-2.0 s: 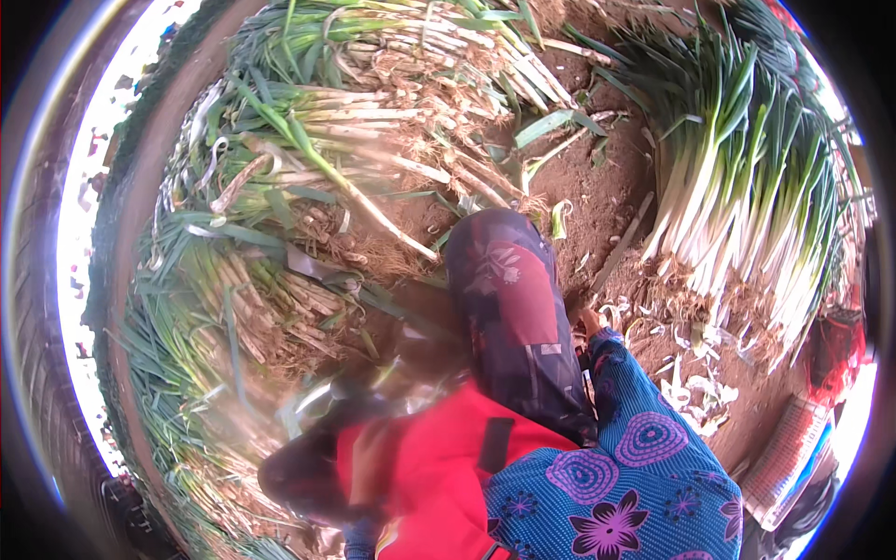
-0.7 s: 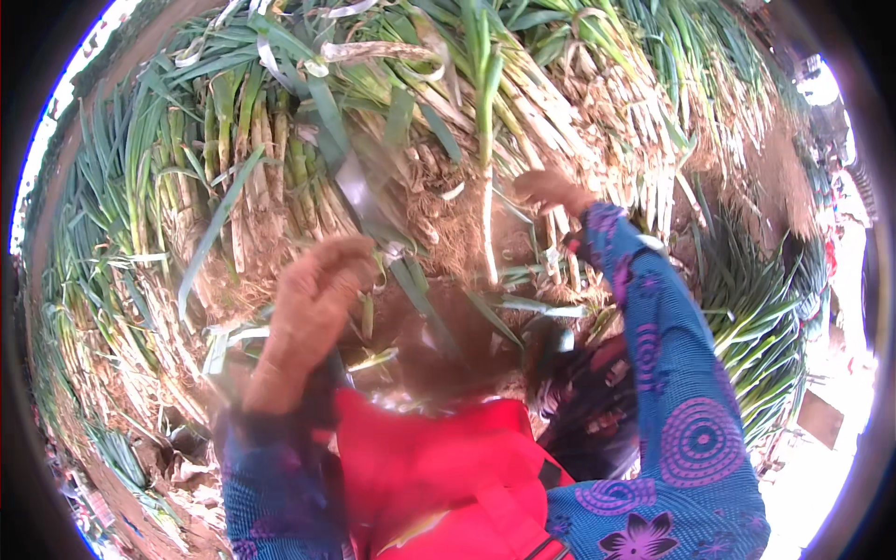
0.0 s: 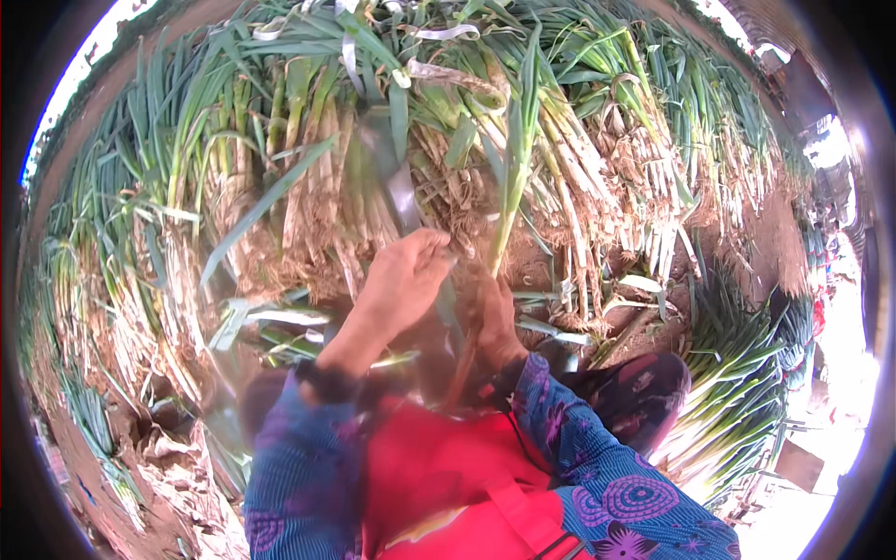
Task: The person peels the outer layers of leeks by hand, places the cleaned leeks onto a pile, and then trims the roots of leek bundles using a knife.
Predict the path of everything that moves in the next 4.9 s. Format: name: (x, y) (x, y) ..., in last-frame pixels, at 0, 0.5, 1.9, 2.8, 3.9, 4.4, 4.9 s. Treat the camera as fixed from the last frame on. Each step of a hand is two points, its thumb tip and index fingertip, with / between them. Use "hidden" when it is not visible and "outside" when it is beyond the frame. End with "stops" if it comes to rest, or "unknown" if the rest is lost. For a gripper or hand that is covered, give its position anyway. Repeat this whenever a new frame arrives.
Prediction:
long leek with green leaves: (510, 210) (423, 270) (503, 234) (343, 314) (245, 307) (206, 343) (228, 339)
left hand: (450, 260)/(446, 242) (438, 270)/(441, 246) (294, 339)/(300, 324) (347, 281)/(347, 238) (173, 298)/(193, 286) (114, 347)/(129, 337) (182, 291)/(193, 272)
right hand: (489, 268)/(479, 277) (456, 341)/(445, 335) (504, 277)/(491, 284) (377, 309)/(369, 293) (460, 247)/(448, 246) (693, 238)/(692, 232) (339, 365)/(332, 339)

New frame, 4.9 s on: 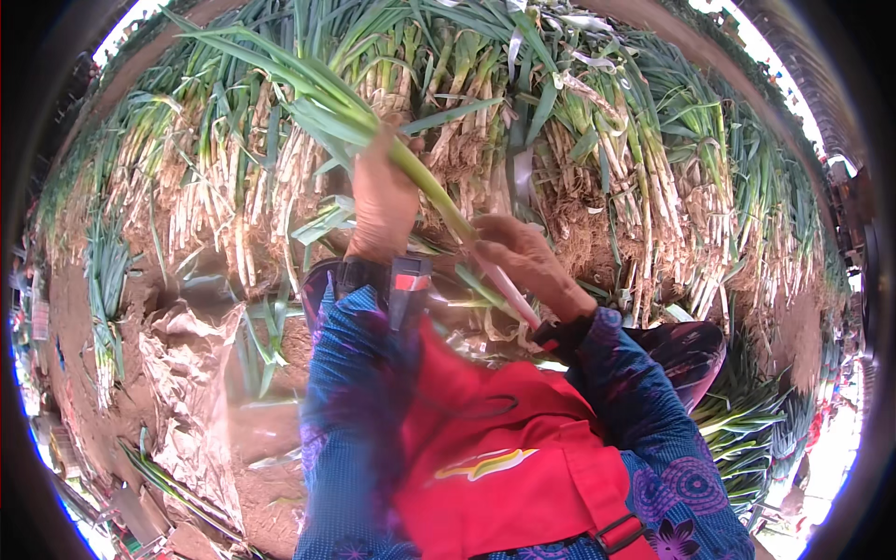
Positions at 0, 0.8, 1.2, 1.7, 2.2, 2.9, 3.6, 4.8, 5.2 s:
long leek with green leaves: (420, 175) (425, 188) (416, 197) (392, 203) (387, 206) (638, 213) (654, 249) (661, 257) (674, 250)
left hand: (386, 125)/(395, 121) (396, 141)/(390, 139) (384, 149)/(380, 148) (313, 162)/(315, 166) (296, 154)/(302, 160) (595, 226)/(587, 188) (595, 259)/(595, 256) (309, 172)/(309, 166) (577, 263)/(576, 257)
right hand: (488, 245)/(482, 227) (481, 263)/(492, 256) (479, 285)/(485, 277) (652, 234)/(647, 236) (633, 247)/(630, 231) (694, 175)/(680, 179) (699, 228)/(684, 231) (748, 259)/(737, 246) (743, 246)/(730, 231)

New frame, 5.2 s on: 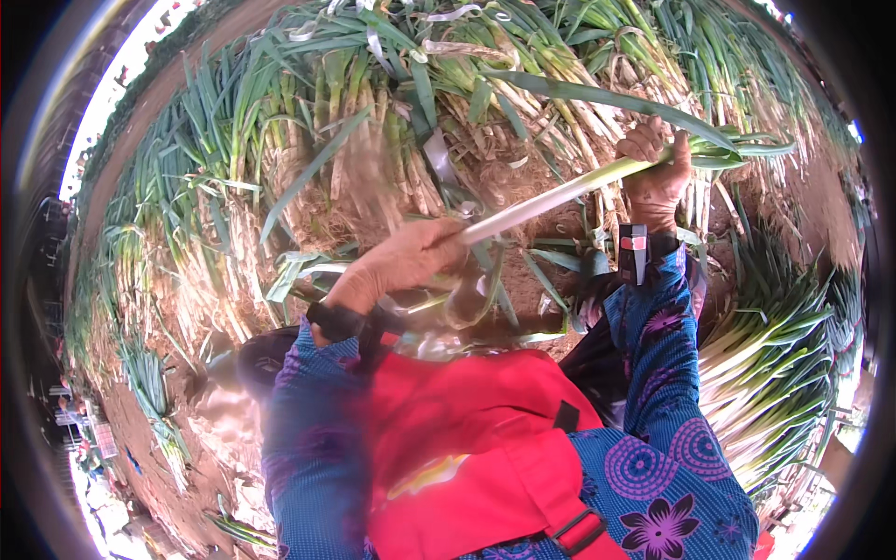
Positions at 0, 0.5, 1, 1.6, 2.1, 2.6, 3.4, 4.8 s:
long leek with green leaves: (599, 178) (596, 187) (654, 139) (719, 256) (787, 311) (745, 357) hidden hidden
left hand: (458, 250)/(466, 240) (351, 340)/(362, 317) (240, 325)/(242, 298) (381, 288)/(384, 281) (374, 297)/(373, 295) (388, 254)/(387, 253) (352, 186)/(353, 184) (337, 182)/(345, 178)
right hand: (686, 137)/(657, 125) (679, 144)/(652, 136) (725, 109)/(708, 111) (690, 261)/(690, 239) (803, 261)/(809, 260) (697, 385)/(705, 381) (689, 135)/(681, 132) (634, 153)/(635, 159)

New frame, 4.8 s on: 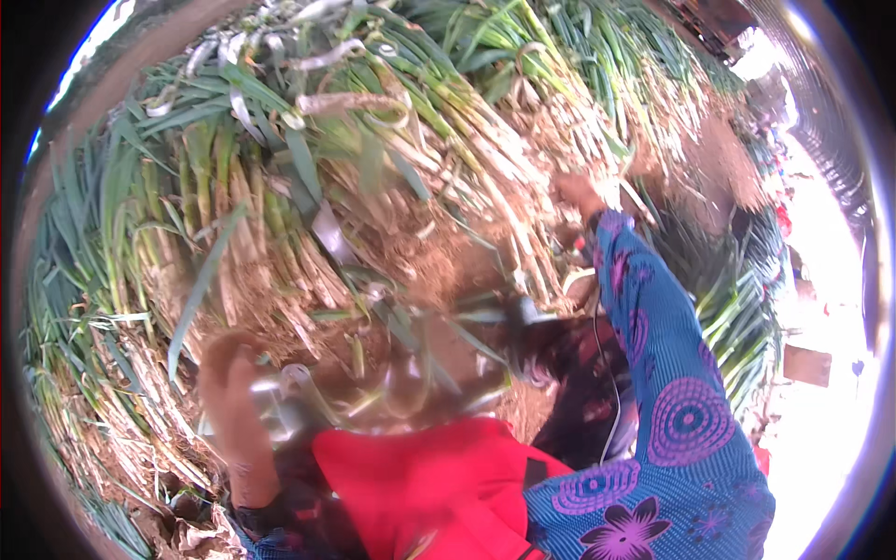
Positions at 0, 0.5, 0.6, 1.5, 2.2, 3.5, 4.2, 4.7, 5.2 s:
long leek with green leaves: (483, 182) (458, 144) (461, 146) (499, 325) (626, 537) (273, 499) (292, 485) (300, 485) (300, 497)
left hand: (243, 349)/(250, 339) (330, 331)/(330, 325) (330, 327)/(331, 321) (338, 344)/(335, 335) (536, 362)/(551, 343) (276, 335)/(278, 306) (298, 326)/(300, 305) stops
right hand: (548, 185)/(549, 190) (495, 222)/(505, 214) (495, 212)/(500, 215) (557, 291)/(532, 296) (640, 472)/(620, 439) (325, 379)/(330, 362) (345, 366)/(336, 347) (359, 363)/(340, 339) (348, 379)/(339, 374)

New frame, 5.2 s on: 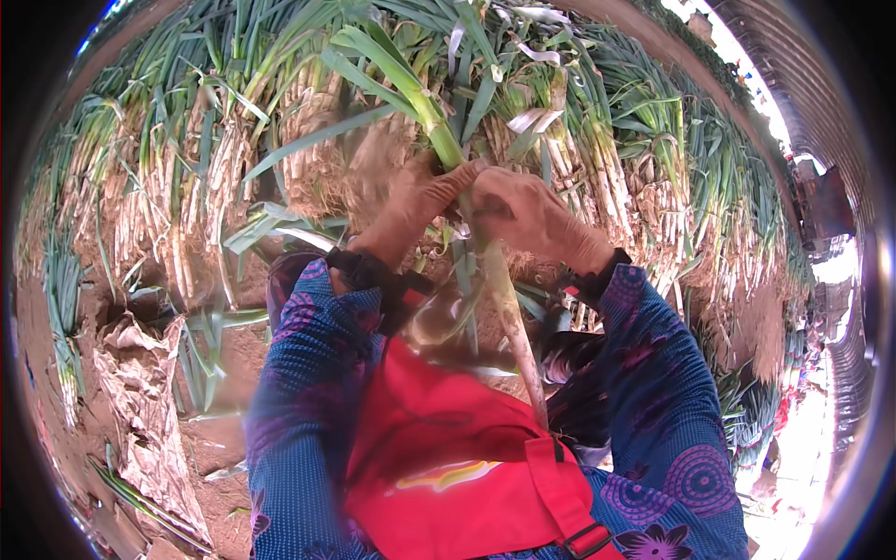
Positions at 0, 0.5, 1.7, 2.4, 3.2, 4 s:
long leek with green leaves: (473, 210) (474, 210) (460, 229) (389, 159) (415, 202) (450, 219)
left hand: (480, 162)/(467, 167) (480, 154)/(469, 165) (448, 159)/(444, 176) (290, 106)/(302, 109) (383, 131)/(382, 137) (411, 131)/(434, 141)
right hand: (488, 214)/(490, 203) (499, 226)/(480, 185) (615, 323)/(612, 319) (751, 303)/(753, 296) (484, 270)/(470, 258) (504, 291)/(490, 295)

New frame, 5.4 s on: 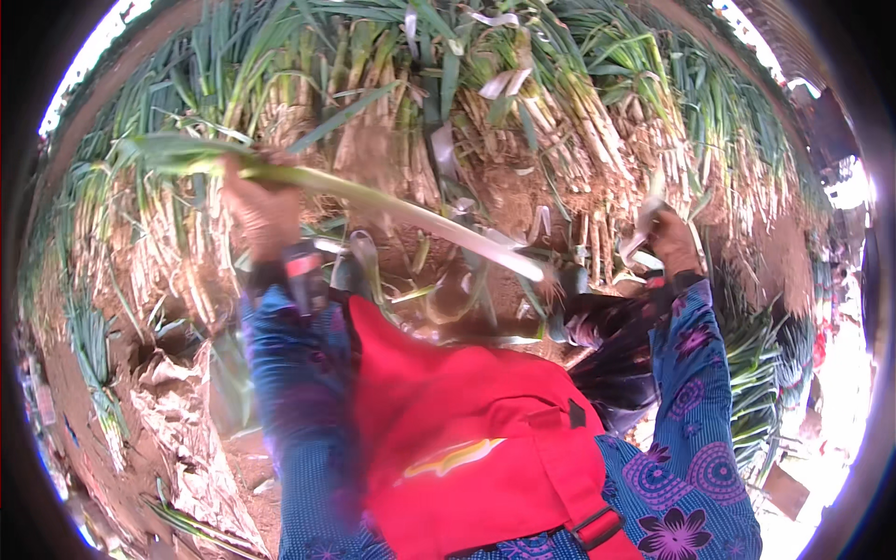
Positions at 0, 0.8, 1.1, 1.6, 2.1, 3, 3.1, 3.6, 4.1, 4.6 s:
long leek with green leaves: (343, 189) (375, 188) (388, 191) (397, 193) (398, 193) (388, 187) (388, 188) (379, 196) (386, 200) (373, 197)
left hand: (224, 151)/(250, 150) (304, 127)/(328, 141) (310, 124)/(333, 139) (324, 119)/(341, 136) (331, 118)/(346, 123) (315, 118)/(334, 131) (306, 120)/(329, 132) (282, 129)/(306, 138) (278, 131)/(298, 141) (263, 138)/(281, 147)
right hand: (662, 211)/(656, 201) (471, 259)/(473, 251) (480, 254)/(481, 251) (460, 240)/(461, 237) (460, 241)/(456, 243) (465, 231)/(470, 231) (492, 222)/(485, 227) (614, 208)/(613, 226) (515, 298)/(513, 265) (552, 255)/(549, 255)

